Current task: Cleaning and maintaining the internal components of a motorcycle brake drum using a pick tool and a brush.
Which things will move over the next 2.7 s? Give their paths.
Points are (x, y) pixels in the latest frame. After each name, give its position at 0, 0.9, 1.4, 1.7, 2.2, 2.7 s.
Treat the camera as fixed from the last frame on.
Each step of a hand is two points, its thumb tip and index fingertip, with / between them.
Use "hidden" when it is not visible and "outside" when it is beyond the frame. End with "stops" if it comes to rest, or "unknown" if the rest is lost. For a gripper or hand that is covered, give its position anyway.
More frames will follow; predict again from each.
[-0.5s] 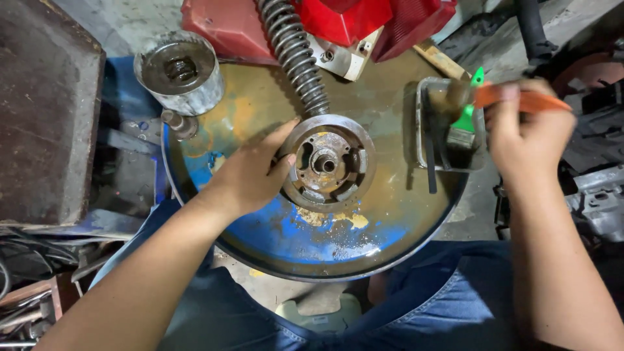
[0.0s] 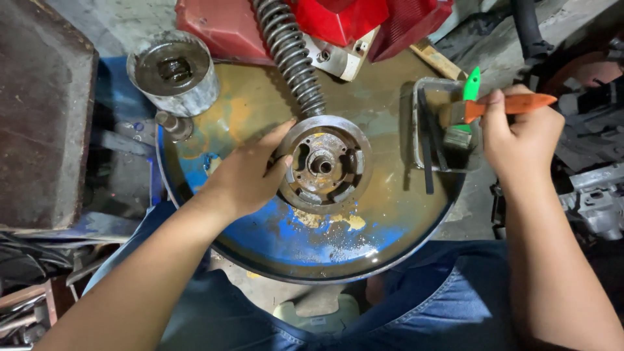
orange-handled paint brush: (493, 107) (497, 106) (498, 104) (492, 101) (412, 142) (314, 210)
left hand: (288, 157)/(292, 118) (289, 156)/(292, 119) (287, 156)/(292, 119) (286, 155)/(291, 119) (278, 139)/(293, 124) (260, 106)/(293, 134)
right hand: (498, 95)/(489, 106) (503, 88)/(493, 102) (506, 87)/(497, 101) (498, 91)/(492, 100) (409, 146)/(401, 133) (318, 216)/(305, 216)

